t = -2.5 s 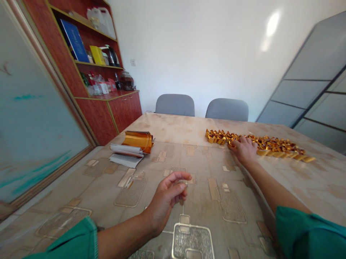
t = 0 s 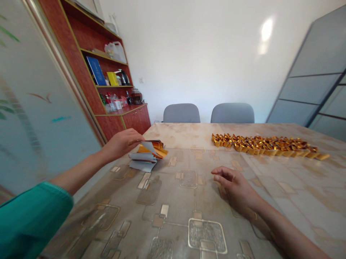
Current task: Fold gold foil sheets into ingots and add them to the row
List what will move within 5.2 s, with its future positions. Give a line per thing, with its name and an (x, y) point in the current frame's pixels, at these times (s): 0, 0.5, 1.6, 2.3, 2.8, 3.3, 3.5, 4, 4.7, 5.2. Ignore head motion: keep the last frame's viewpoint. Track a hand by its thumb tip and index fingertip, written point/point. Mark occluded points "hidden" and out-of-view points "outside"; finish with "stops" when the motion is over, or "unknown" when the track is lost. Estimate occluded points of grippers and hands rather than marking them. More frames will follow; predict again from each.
gold foil sheet with white back: (154, 148) (207, 186) (215, 205) (215, 194) (214, 194) (213, 194) (217, 194) (215, 193) stops
left hand: (143, 143)/(146, 145) (194, 185)/(201, 191) (197, 208)/(200, 210) (198, 193)/(201, 193) (199, 193)/(201, 195) (196, 192)/(200, 192) (205, 199)/(212, 195) (211, 204)/(219, 204) (208, 207)/(217, 204) (200, 206)/(209, 203)
right hand: (216, 175)/(214, 177) (216, 182)/(211, 172) (233, 215)/(228, 217) (225, 192)/(232, 198) (225, 189)/(230, 197) (225, 190)/(231, 195) (226, 189)/(226, 183) (228, 193)/(220, 185) (224, 216)/(215, 208) (232, 212)/(226, 212)

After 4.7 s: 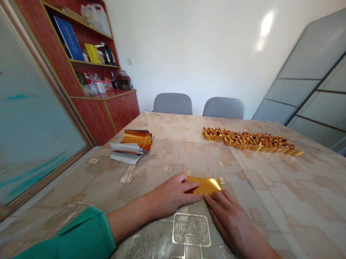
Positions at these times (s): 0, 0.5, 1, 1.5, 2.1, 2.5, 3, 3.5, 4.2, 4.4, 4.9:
gold foil sheet with white back: (203, 186) (201, 187) (200, 187) (199, 187) (201, 181) (201, 180) (194, 181) (193, 182) (193, 183) (194, 182) (198, 184)
left hand: (195, 201)/(203, 198) (187, 200)/(196, 197) (170, 200)/(182, 197) (183, 203)/(196, 196) (188, 195)/(190, 197) (182, 189)/(186, 191) (180, 186)/(180, 186) (180, 183)/(177, 184) (182, 183)/(181, 181) (188, 189)/(189, 190) (185, 200)/(192, 195)
right hand: (210, 209)/(202, 202) (218, 206)/(212, 206) (224, 205)/(218, 206) (203, 212)/(202, 191) (197, 198)/(196, 197) (196, 191)/(193, 193) (192, 187)/(195, 196) (195, 187)/(195, 194) (193, 187)/(196, 191) (192, 186)/(195, 190) (200, 201)/(196, 203)

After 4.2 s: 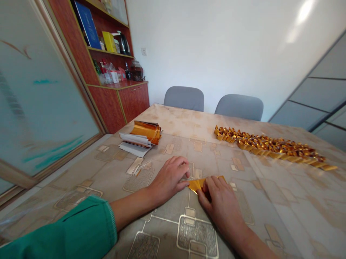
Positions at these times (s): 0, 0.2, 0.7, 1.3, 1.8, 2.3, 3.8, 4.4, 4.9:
gold foil sheet with white back: (201, 184) (203, 184) (207, 187) (209, 186) (209, 188) (208, 189) (206, 187) (204, 188) (202, 181)
left hand: (190, 182)/(189, 181) (196, 191)/(197, 191) (192, 201)/(200, 198) (192, 201)/(203, 195) (194, 201)/(200, 200) (192, 199)/(202, 200) (194, 195)/(198, 186) (205, 229)/(207, 193) (188, 191)/(194, 194)
right hand: (201, 189)/(204, 194) (200, 187)/(203, 193) (208, 205)/(204, 206) (206, 211)/(204, 210) (216, 215)/(206, 207) (221, 187)/(214, 184) (218, 179)/(209, 174) (207, 184)/(206, 186) (211, 196)/(202, 180)

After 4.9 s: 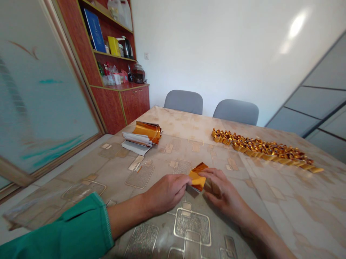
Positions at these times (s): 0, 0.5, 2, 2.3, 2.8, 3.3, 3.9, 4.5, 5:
gold foil sheet with white back: (198, 178) (195, 181) (195, 178) (197, 179) (199, 179) (200, 180) (198, 183) stops
left hand: (185, 187)/(190, 190) (173, 198)/(184, 195) (181, 206)/(189, 195) (183, 217)/(190, 195) (186, 218)/(193, 196) (179, 214)/(190, 195) (193, 192)/(188, 190) (194, 184)/(200, 178) (192, 185)/(200, 177)
right hand: (206, 191)/(198, 176) (193, 190)/(193, 197) (192, 184)/(194, 188) (198, 187)/(198, 190) (200, 207)/(195, 192) (207, 203)/(200, 195) (202, 176)/(197, 177) (203, 183)/(199, 178) (206, 173)/(204, 173)

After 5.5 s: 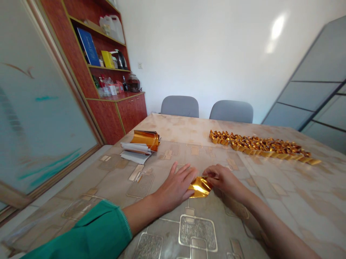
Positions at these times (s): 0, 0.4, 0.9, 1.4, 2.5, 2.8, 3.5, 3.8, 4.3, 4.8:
gold foil sheet with white back: (200, 188) (200, 184) (204, 201) (203, 197) (203, 197) (203, 198) (203, 196) (205, 196) (205, 195) (201, 196)
left hand: (194, 190)/(199, 174) (191, 181)/(191, 186) (198, 211)/(199, 207) (193, 208)/(198, 208) (192, 207)/(204, 207) (192, 208)/(198, 210) (193, 211)/(208, 205) (192, 212)/(208, 203) (192, 211)/(206, 206) (198, 197)/(197, 190)
right hand: (210, 178)/(205, 178) (213, 184)/(212, 190) (216, 207)/(212, 211) (207, 195)/(208, 200) (208, 194)/(209, 193) (205, 194)/(207, 196) (207, 195)/(208, 193) (208, 187)/(209, 189) (207, 197)/(210, 194) (210, 192)/(210, 194)

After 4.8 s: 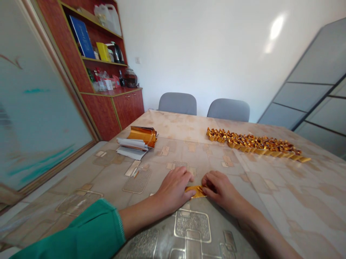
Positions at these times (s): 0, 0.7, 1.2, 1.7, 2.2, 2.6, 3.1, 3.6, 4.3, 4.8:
gold foil sheet with white back: (197, 191) (197, 200) (198, 198) (200, 192) (207, 184) (199, 182) (197, 189) (194, 178) (192, 180) (191, 178)
left hand: (194, 193)/(193, 185) (192, 196)/(196, 194) (196, 202)/(191, 198) (199, 193)/(198, 198) (197, 183)/(196, 191) (197, 178)/(196, 185) (199, 184)/(198, 189) (194, 174)/(193, 176) (192, 176)/(189, 176) (193, 176)/(187, 178)
right hand: (206, 188)/(205, 189) (200, 192)/(200, 196) (199, 193)/(202, 198) (201, 193)/(204, 196) (221, 169)/(217, 174) (201, 177)/(201, 178) (204, 175)/(204, 171) (196, 183)/(201, 190) (198, 192)/(191, 181) (201, 192)/(192, 189)

